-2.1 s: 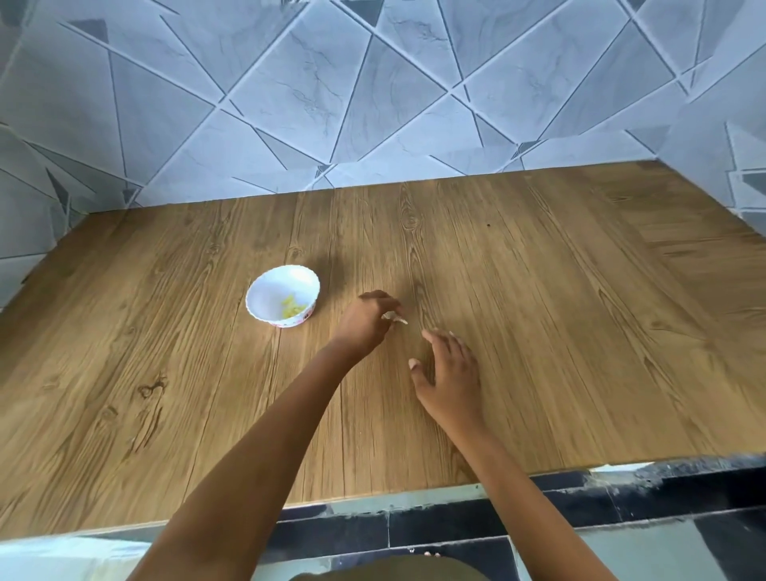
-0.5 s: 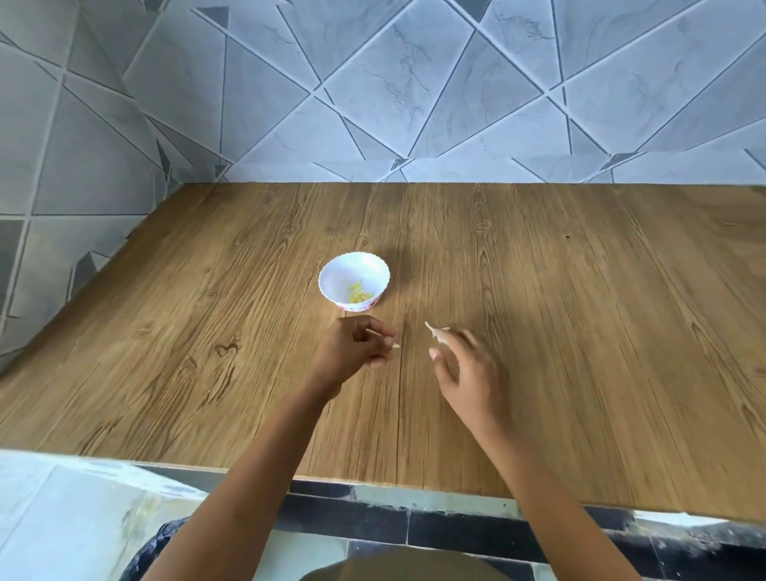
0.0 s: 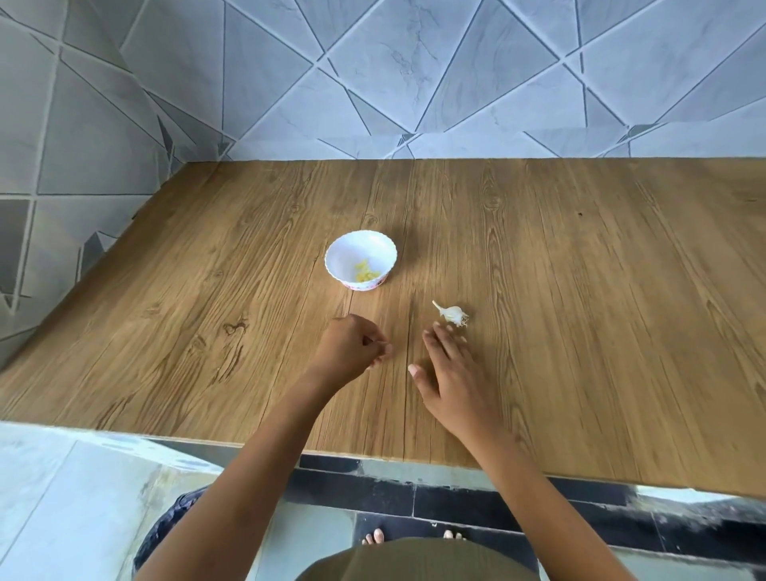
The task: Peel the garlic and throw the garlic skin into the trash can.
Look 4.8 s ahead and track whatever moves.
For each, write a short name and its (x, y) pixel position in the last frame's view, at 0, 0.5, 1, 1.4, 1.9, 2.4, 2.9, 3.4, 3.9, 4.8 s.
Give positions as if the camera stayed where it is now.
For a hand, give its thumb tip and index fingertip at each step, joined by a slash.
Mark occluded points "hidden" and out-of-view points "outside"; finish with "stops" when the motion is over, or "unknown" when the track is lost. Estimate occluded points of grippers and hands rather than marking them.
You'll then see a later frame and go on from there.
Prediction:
small garlic clove: (397, 330) (393, 337) (390, 345) (388, 348) (397, 344) (393, 338) (398, 344) (401, 346) (399, 342) (396, 338)
left hand: (385, 346)/(386, 352) (391, 348)/(386, 347) (384, 346)/(385, 345) (385, 346)/(386, 355) (385, 338)/(385, 340) (388, 338)/(392, 345) (371, 336)/(370, 352) (380, 339)/(381, 338) (388, 342)/(391, 339) (382, 338)/(386, 341)
right hand: (413, 362)/(426, 329) (414, 363)/(425, 327) (394, 347)/(391, 344) (394, 344)/(395, 354) (394, 346)/(389, 349) (396, 339)/(389, 343) (399, 342)/(398, 347) (401, 345)/(400, 348) (403, 342)/(399, 343) (403, 339)/(404, 351)

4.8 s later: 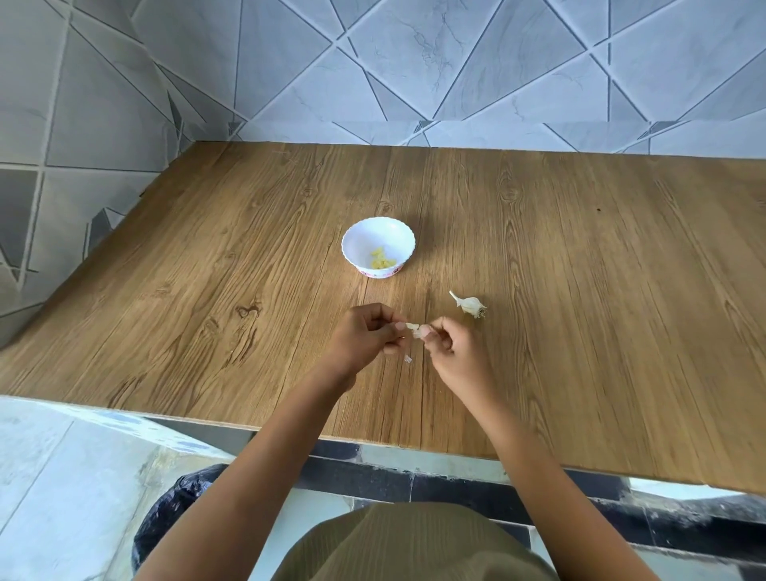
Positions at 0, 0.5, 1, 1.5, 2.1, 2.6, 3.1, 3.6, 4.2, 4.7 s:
right hand: (421, 328)/(421, 341) (415, 326)/(409, 328) (419, 325)/(412, 324) (420, 320)/(415, 327) (418, 322)/(427, 336) (413, 327)/(412, 324) (417, 336)/(424, 335) (418, 339)/(423, 336) (415, 336)/(413, 335) (415, 337)/(413, 335)

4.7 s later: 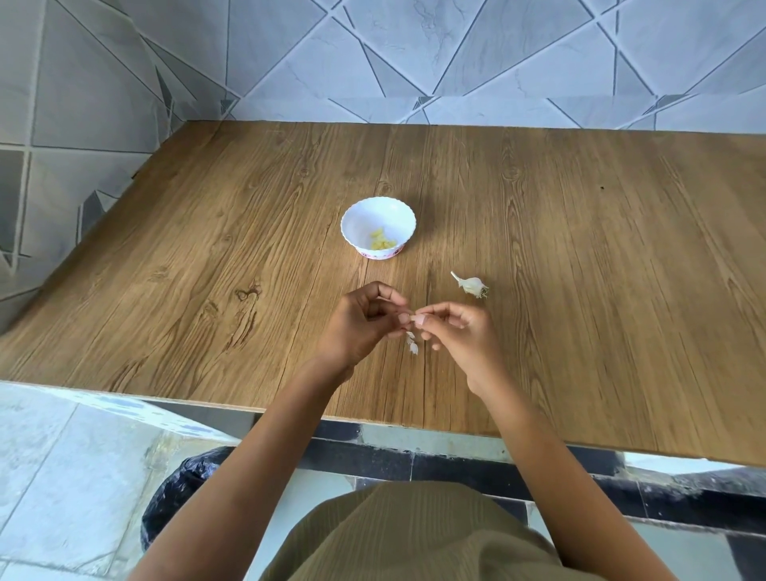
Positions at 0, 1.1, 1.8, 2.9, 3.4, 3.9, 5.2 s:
small garlic clove: (412, 317) hidden (328, 289) stops
papery garlic skin scraps: (413, 345) (413, 345) (413, 345) (453, 327) (463, 330) (480, 328) (454, 319)
left hand: (407, 318)/(405, 306) (316, 292)/(329, 285) (392, 327)/(423, 316) (445, 317)/(462, 320) (452, 316)/(468, 317) (409, 323)/(414, 324) (432, 302)/(452, 300)
right hand: (417, 317)/(416, 316) (435, 343)/(441, 323) (453, 332)/(453, 304) (455, 303)/(441, 301) (458, 304)/(450, 299) (481, 307)/(461, 298) (456, 298)/(436, 294)

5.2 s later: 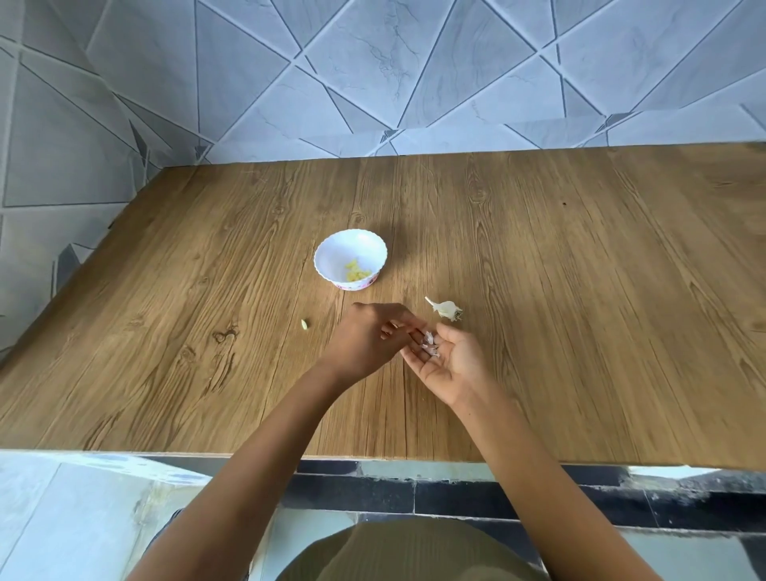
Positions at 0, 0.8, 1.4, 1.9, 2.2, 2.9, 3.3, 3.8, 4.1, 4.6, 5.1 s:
papery garlic skin scraps: (430, 345) (310, 379) (95, 571) (159, 556) hidden hidden hidden hidden hidden hidden hidden
left hand: (405, 330)/(424, 327) (219, 434)/(212, 417) outside outside (171, 568)/(167, 559) (186, 549)/(191, 534) outside/(142, 579) outside (28, 546)/(13, 508) (281, 352)/(296, 332) (300, 319)/(307, 318)
right hand: (430, 323)/(409, 322) (300, 365)/(268, 378) (67, 560)/outside (140, 547)/(135, 567) (175, 529)/(184, 545) (182, 526)/(180, 553) (165, 555)/(165, 535) outside/(38, 534) (116, 508)/(149, 451) (372, 361)/(387, 338) (380, 347)/(395, 324)

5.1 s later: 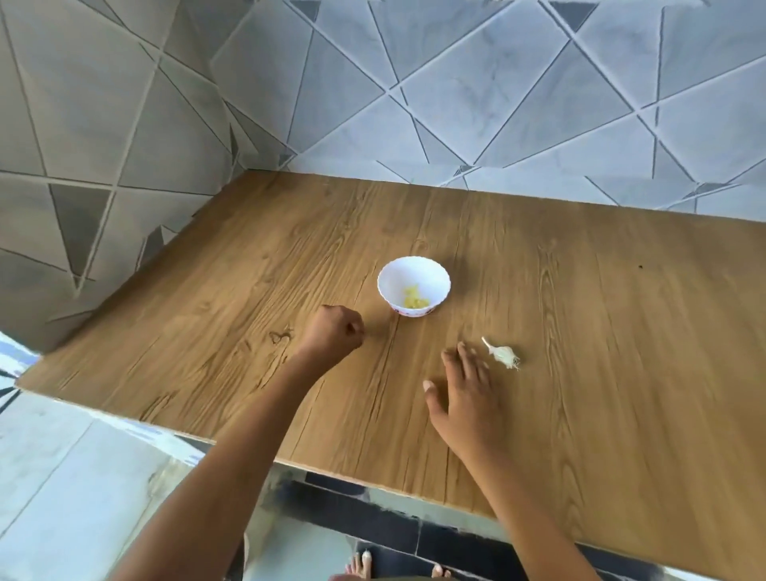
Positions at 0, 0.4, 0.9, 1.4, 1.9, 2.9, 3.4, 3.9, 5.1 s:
white garlic bulb with stem: (504, 355) (504, 355) (506, 356) (511, 344) (494, 353) (499, 337) stops
small garlic clove: hidden hidden hidden hidden hidden (440, 358) (426, 400) (430, 397) (431, 390)
left hand: (354, 334)/(361, 335) (414, 286)/(418, 292) (497, 352)/(515, 343) (507, 351)/(505, 342) (486, 343)/(490, 344) (441, 363)/(445, 357) (425, 399)/(424, 396) (425, 398)/(428, 393) (430, 387)/(428, 390)
right hand: (430, 379)/(446, 358) (428, 382)/(439, 364) (523, 379)/(529, 358) (511, 341)/(507, 333) (499, 346)/(497, 340) (499, 347)/(504, 346) (453, 403)/(467, 364) (454, 396)/(461, 372) (433, 389)/(429, 402)

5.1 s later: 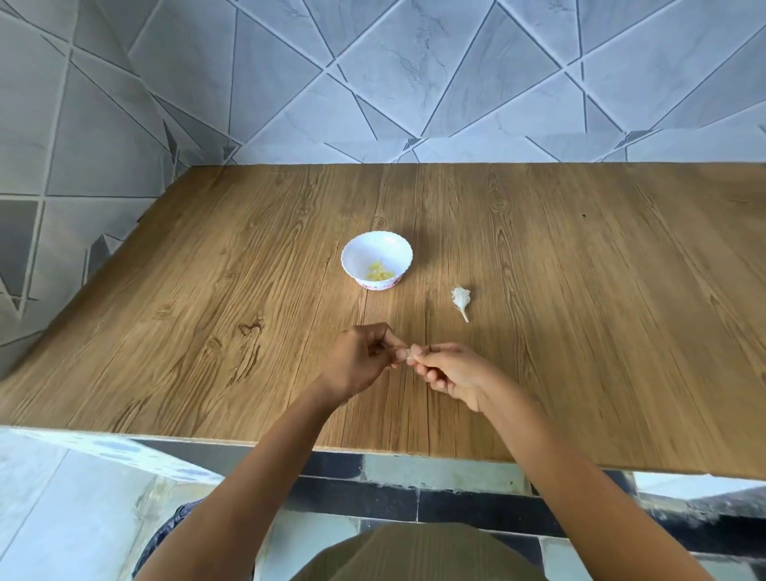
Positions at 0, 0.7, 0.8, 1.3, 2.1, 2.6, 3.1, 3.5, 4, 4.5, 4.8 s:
small garlic clove: (405, 355) (409, 345) (409, 345) (408, 341) (405, 332) (412, 340) (411, 342) (416, 337) (429, 339) (475, 345) (459, 338)
left hand: (404, 352)/(402, 354) (401, 345)/(403, 341) (401, 345)/(403, 342) (400, 343)/(401, 340) (396, 338)/(398, 334) (399, 339)/(401, 338) (406, 341)/(405, 338) (406, 337)/(410, 334) (412, 338)/(419, 334) (445, 306)/(452, 304) (424, 314)/(437, 305)
right hand: (407, 353)/(404, 365) (411, 337)/(407, 346) (413, 334)/(409, 346) (412, 330)/(408, 342) (412, 338)/(409, 334) (415, 338)/(412, 338) (414, 339)/(407, 339) (422, 336)/(415, 335) (439, 336)/(429, 335) (481, 343)/(477, 335) (461, 339)/(457, 326)

